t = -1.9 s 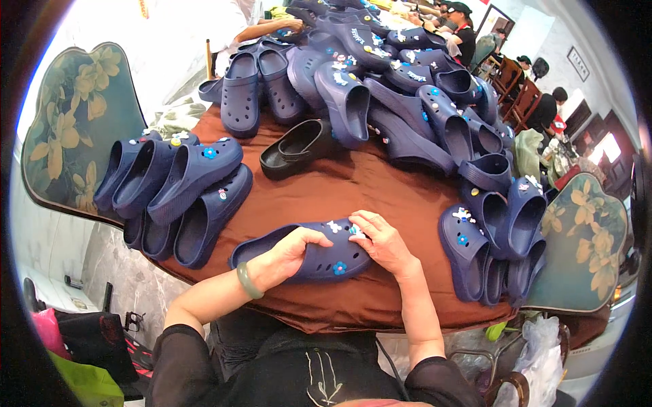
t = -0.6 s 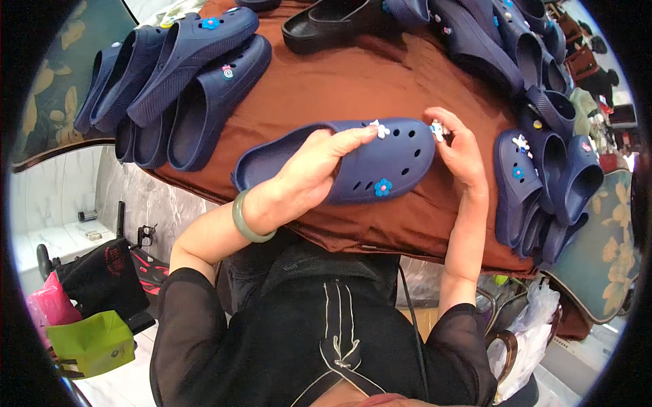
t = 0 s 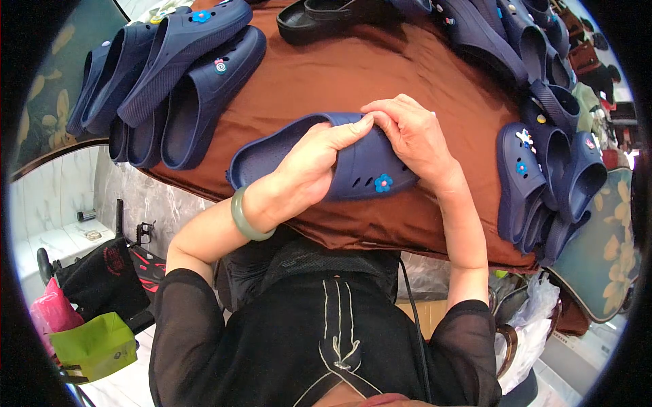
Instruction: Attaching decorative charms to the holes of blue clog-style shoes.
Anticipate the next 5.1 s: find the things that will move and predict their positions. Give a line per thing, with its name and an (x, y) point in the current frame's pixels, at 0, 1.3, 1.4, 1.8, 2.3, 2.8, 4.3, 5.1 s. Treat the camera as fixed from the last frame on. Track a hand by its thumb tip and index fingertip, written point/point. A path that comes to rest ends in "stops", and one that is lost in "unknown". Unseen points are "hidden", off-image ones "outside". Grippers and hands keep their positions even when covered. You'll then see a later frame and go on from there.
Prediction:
navy blue clog: (326, 158) (333, 132) (332, 131) (332, 132) (308, 129) (306, 130) (302, 152) (298, 150)
white cartoon dog charm with light blue trim: hidden (430, 127) (430, 127) (430, 127) (430, 127) (419, 122) (385, 107) (374, 108)
blue flower charm: (383, 183) (383, 144) (380, 142) (416, 135) (449, 130) hidden (450, 133) (450, 133)
left hand: (364, 117)/(380, 126) (371, 141)/(376, 129) (369, 139)/(375, 130) (366, 142)/(374, 129) (348, 136)/(356, 124) (353, 138)/(362, 121) (348, 133)/(367, 129) (345, 120)/(370, 116)
right hand: (372, 120)/(370, 111) (372, 152)/(392, 141) (372, 148)/(391, 142) (383, 134)/(394, 139) (450, 134)/(447, 119) (425, 129)/(423, 108) (404, 125)/(396, 106) (392, 128)/(392, 108)

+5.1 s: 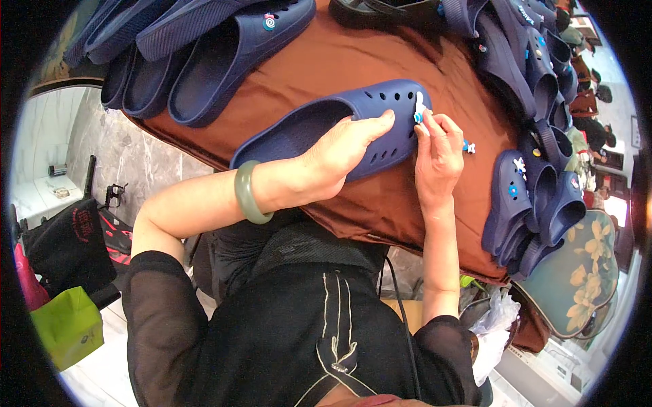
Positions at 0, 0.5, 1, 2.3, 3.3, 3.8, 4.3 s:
navy blue clog: (334, 130) (333, 131) (344, 133) (350, 152) (345, 151) (345, 151) (358, 149)
white cartoon dog charm with light blue trim: (419, 109) (415, 113) (432, 127) (431, 154) (430, 157) (436, 150) (440, 153)
left hand: (394, 113)/(411, 115) (392, 119)/(410, 117) (400, 143)/(409, 132) (399, 171)/(411, 166) (400, 156)/(416, 154) (398, 147)/(418, 145) (405, 159)/(420, 154)
right hand: (418, 130)/(426, 113) (424, 134)/(418, 114) (429, 131)/(433, 96) (421, 166)/(419, 112) (419, 156)/(425, 115) (427, 147)/(426, 107) (419, 153)/(427, 117)

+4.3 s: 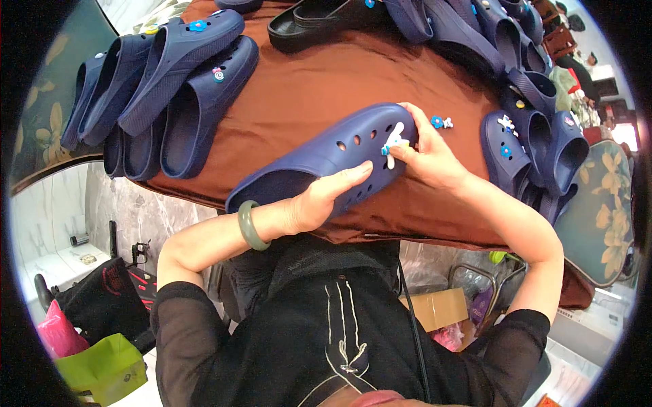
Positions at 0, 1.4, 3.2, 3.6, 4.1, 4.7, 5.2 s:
navy blue clog: (326, 163) (330, 144) (325, 148) (321, 150) (318, 153) (320, 151) (203, 82)
white cartoon dog charm with light blue trim: (394, 143) (395, 119) (397, 119) (394, 120) (397, 120) (397, 119) outside
small white and lilac charm: (448, 123) hidden (447, 124) (374, 157) (368, 164) (369, 159) (221, 91)
blue flower charm: (437, 122) (436, 118) (373, 110) (370, 109) (367, 108) (368, 107) outside
left hand: (364, 160)/(384, 150) (357, 130)/(364, 121) (356, 135)/(366, 124) (349, 161)/(364, 153) (353, 165)/(364, 157) (359, 172)/(364, 157) (200, 122)/(207, 67)
right hand: (387, 147)/(387, 112) (436, 123)/(438, 117) (448, 128)/(447, 119) (377, 166)/(381, 154) (368, 187)/(368, 167) (372, 188)/(366, 164) (426, 91)/(414, 88)

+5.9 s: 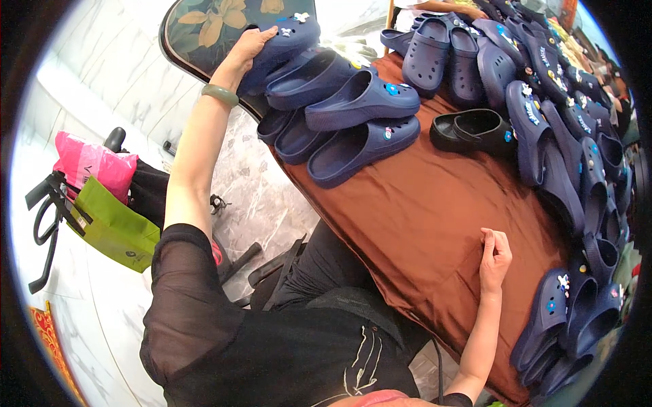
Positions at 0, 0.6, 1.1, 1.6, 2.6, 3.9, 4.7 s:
navy blue clog: (542, 317) (542, 317) (542, 317) (526, 292) (443, 230) (438, 228) (442, 224)
white cartoon dog charm with dark blue trim: (563, 282) (563, 282) (563, 282) (544, 259) (488, 205) (480, 218) (498, 238)
small black and white charm: (567, 293) (567, 293) (567, 293) (549, 274) (486, 226) (470, 239) (475, 240)
pale heart charm: hidden hidden hidden (548, 292) (475, 237) (453, 244) (458, 247)
blue flower charm: (551, 305) (551, 305) (551, 305) (529, 281) (456, 204) (449, 205) (454, 207)
left hand: (278, 27)/(278, 36) (281, 40)/(262, 31) (432, 221)/(450, 199) (442, 270)/(457, 248) (423, 219)/(449, 196) (463, 219)/(471, 217) (455, 231)/(473, 220)
right hand: (489, 232)/(484, 231) (486, 233)/(483, 230) (521, 290)/(538, 285) (498, 316)/(505, 319) (483, 211)/(492, 197) (467, 226)/(480, 226) (487, 220)/(489, 215)

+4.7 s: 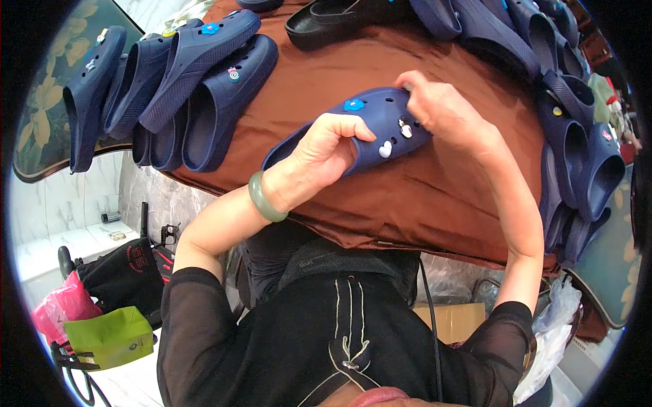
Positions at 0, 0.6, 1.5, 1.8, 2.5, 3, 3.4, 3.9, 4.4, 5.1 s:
navy blue clog: (351, 132) (353, 133) (350, 134) (351, 135) (346, 136) (343, 139) (338, 139) (340, 147) (340, 144) (349, 138)
white cartoon dog charm with dark blue trim: (437, 114) (464, 128) (464, 128) (464, 128) (464, 128) (464, 128) (464, 128) (464, 128) (464, 128) (468, 124)
small black and white charm: (405, 129) (405, 129) (418, 108) (446, 100) hidden hidden hidden hidden (471, 106) (471, 106)
pale heart charm: (385, 150) (385, 149) (386, 149) (386, 148) (375, 148) (377, 150) (416, 114) (442, 128) (462, 140) (462, 140)
blue flower charm: (354, 105) (353, 105) (354, 107) (353, 104) (349, 106) (347, 108) (345, 108) (351, 116) (339, 94) (407, 100)
left hand: (369, 134)/(390, 107) (372, 129)/(387, 113) (373, 132)/(386, 115) (373, 115)/(385, 112) (363, 127)/(364, 134) (362, 144)/(366, 126) (365, 127)/(372, 114) (354, 134)/(365, 118) (350, 125)/(355, 114) (335, 106)/(345, 108)
right hand: (410, 97)/(410, 91) (430, 135)/(429, 108) (426, 105)/(412, 105) (460, 100)/(441, 92) (369, 164)/(392, 144) (370, 157)/(393, 151) (409, 122)/(418, 124) (418, 121)/(415, 101) (350, 88)/(352, 90) (476, 131)/(468, 114)

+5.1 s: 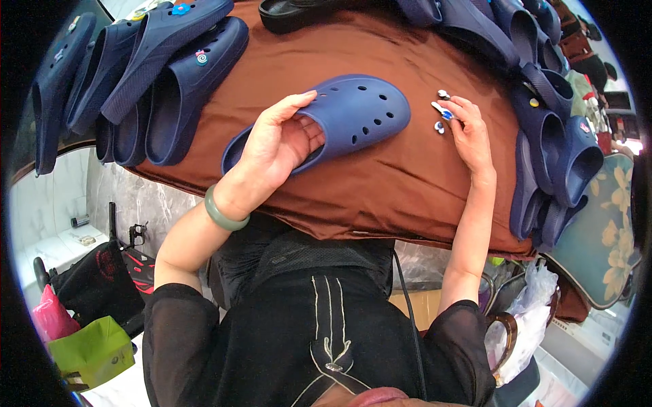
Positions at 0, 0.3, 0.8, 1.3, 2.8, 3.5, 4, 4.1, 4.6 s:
navy blue clog: (321, 124) (315, 124) (308, 128) (304, 128) (317, 127) (322, 116) (338, 127) stops
white cartoon dog charm with dark blue trim: (443, 111) (452, 100) (378, 99) (371, 95) (379, 98) (384, 94) (393, 94) stops
blue flower charm: (385, 85) (414, 91) (455, 102) hidden (469, 107) (409, 116) (411, 118) (406, 119) (491, 97)
left hand: (307, 90)/(318, 93) (332, 97)/(349, 94) (345, 123)/(356, 119) (343, 153)/(363, 123) (345, 154)/(353, 125) (325, 158)/(319, 147) unknown
right hand: (450, 119)/(443, 101) (448, 108)/(451, 94) (398, 108)/(393, 92) (401, 109)/(386, 96) (457, 106)/(462, 93) (410, 121)/(409, 107) (398, 123)/(400, 110) (394, 125)/(395, 113) (487, 101)/(491, 89)

